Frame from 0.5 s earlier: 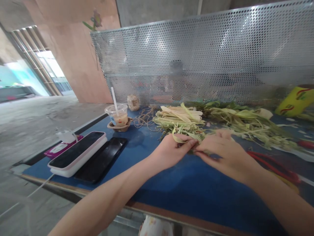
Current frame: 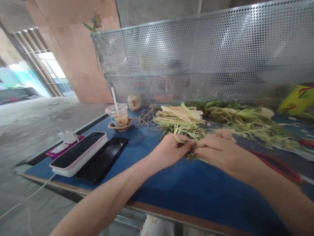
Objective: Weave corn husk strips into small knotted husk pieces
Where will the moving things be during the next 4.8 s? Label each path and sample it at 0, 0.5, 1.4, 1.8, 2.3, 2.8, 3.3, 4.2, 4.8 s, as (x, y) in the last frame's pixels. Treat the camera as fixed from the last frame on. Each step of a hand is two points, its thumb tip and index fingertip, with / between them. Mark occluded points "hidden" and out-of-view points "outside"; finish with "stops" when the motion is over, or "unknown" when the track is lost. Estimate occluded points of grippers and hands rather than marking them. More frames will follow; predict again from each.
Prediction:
knotted green corn husk strips: (191, 147) (188, 145) (186, 145) (187, 148) (189, 137) (179, 127) (193, 132) (193, 134) (200, 135)
left hand: (193, 143)/(196, 151) (192, 142)/(187, 154) (193, 141)/(191, 152) (189, 137)/(188, 144) (188, 130)/(188, 138) (175, 121)/(179, 120) (195, 136)/(191, 129) (189, 129)/(191, 127) (194, 133)/(198, 127)

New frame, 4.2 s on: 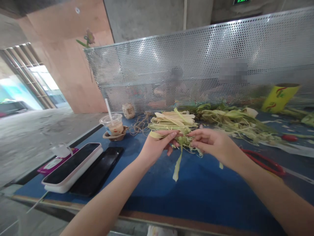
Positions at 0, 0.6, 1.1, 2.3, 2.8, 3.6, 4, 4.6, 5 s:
knotted green corn husk strips: (183, 138) (189, 139) (190, 137) (191, 140) (188, 140) stops
left hand: (178, 134)/(181, 132) (183, 138)/(186, 132) (180, 135)/(185, 130) (192, 148)/(186, 136) (195, 149)/(192, 144) (190, 145)/(185, 147) (186, 140)/(182, 147) (185, 137)/(186, 150) (185, 138)/(185, 149)
right hand: (191, 143)/(188, 137) (188, 143)/(186, 143) (189, 140)/(190, 141) (194, 133)/(192, 138) (190, 140)/(192, 139) (195, 140)/(195, 140) (193, 146)/(199, 155) (189, 150)/(185, 138) (184, 145)/(185, 146)

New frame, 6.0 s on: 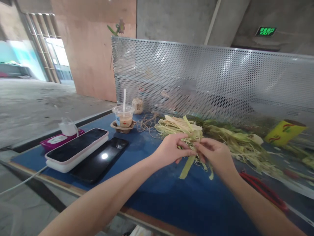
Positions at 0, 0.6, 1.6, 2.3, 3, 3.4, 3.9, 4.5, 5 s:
knotted green corn husk strips: (194, 146) (197, 148) (202, 151) (196, 149) (195, 156) (200, 149) (198, 150) (196, 151) (195, 159)
left hand: (199, 151)/(197, 144) (198, 161)/(200, 145) (210, 157)/(207, 167) (200, 150)/(197, 155) (200, 153)/(203, 148) (199, 151)/(197, 156) (197, 156)/(192, 157) (197, 152)/(194, 154) (197, 158)/(195, 162)
right hand: (193, 144)/(195, 149) (197, 145)/(197, 150) (204, 149)/(205, 151) (202, 157)/(206, 164) (199, 165)/(193, 164) (206, 148)/(203, 148) (203, 150)/(202, 155) (205, 154)/(209, 158) (207, 163)/(197, 164)

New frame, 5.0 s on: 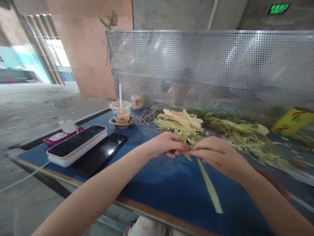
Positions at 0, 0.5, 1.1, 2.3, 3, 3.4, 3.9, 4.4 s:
knotted green corn husk strips: (189, 150) (189, 150) (194, 147) (195, 149) (202, 158) (196, 157) (194, 151) (194, 152)
left hand: (191, 150)/(189, 153) (193, 158)/(191, 161) (199, 154)/(196, 159) (196, 152)/(195, 159) (202, 160)/(199, 167) (200, 155)/(196, 162) (195, 149)/(193, 157) (193, 153)/(191, 159)
right hand: (201, 155)/(191, 155) (190, 151)/(198, 149) (194, 147)/(198, 144) (199, 145)/(191, 142) (213, 150)/(199, 143) (204, 152)/(196, 153) (203, 153)/(199, 155) (199, 157)/(199, 161)

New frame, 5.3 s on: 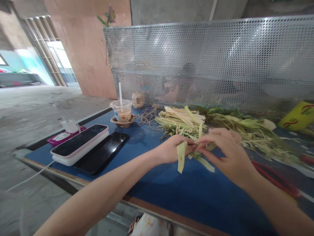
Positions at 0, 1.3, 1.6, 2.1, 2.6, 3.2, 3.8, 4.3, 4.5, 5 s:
knotted green corn husk strips: (196, 147) (196, 140) (192, 137) (191, 138) (189, 128) (196, 140) (195, 143) (198, 143) (195, 144) (191, 143)
left hand: (199, 148)/(194, 156) (195, 141)/(191, 150) (192, 132)/(189, 141) (199, 138)/(196, 134) (189, 125)/(193, 126) (201, 139)/(185, 129) (195, 137)/(184, 128) (185, 118)/(177, 115) (169, 103)/(175, 120) (187, 126)/(185, 127)
right hand: (198, 148)/(196, 145) (199, 141)/(204, 133) (195, 147)/(201, 154) (193, 155)/(198, 162) (206, 146)/(209, 154) (194, 145)/(196, 131) (192, 146)/(192, 142) (195, 142)/(195, 146) (193, 145)/(194, 150) (192, 146)/(190, 153)

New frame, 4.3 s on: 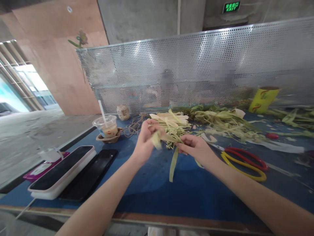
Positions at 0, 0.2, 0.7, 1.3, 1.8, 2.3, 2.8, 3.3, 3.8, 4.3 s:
knotted green corn husk strips: (177, 144) (176, 145) (172, 146) (175, 136) (179, 138) (176, 140) (175, 135) (175, 147) (177, 145) (180, 140)
left hand: (159, 125)/(154, 123) (145, 115)/(155, 128) (166, 131)/(166, 132) (168, 130)/(171, 138) (177, 138)/(178, 133) (180, 146)/(181, 141) (174, 137)/(174, 136) (180, 155)/(178, 134) (183, 159)/(178, 136) (175, 139)/(179, 142)
right hand: (175, 144)/(178, 147) (174, 147)/(176, 151) (174, 148)/(174, 155) (177, 140)/(179, 147) (179, 136)/(179, 145) (176, 143)/(179, 133) (182, 138)/(181, 130) (176, 152)/(172, 142) (176, 147)/(177, 147) (179, 141)/(179, 141)

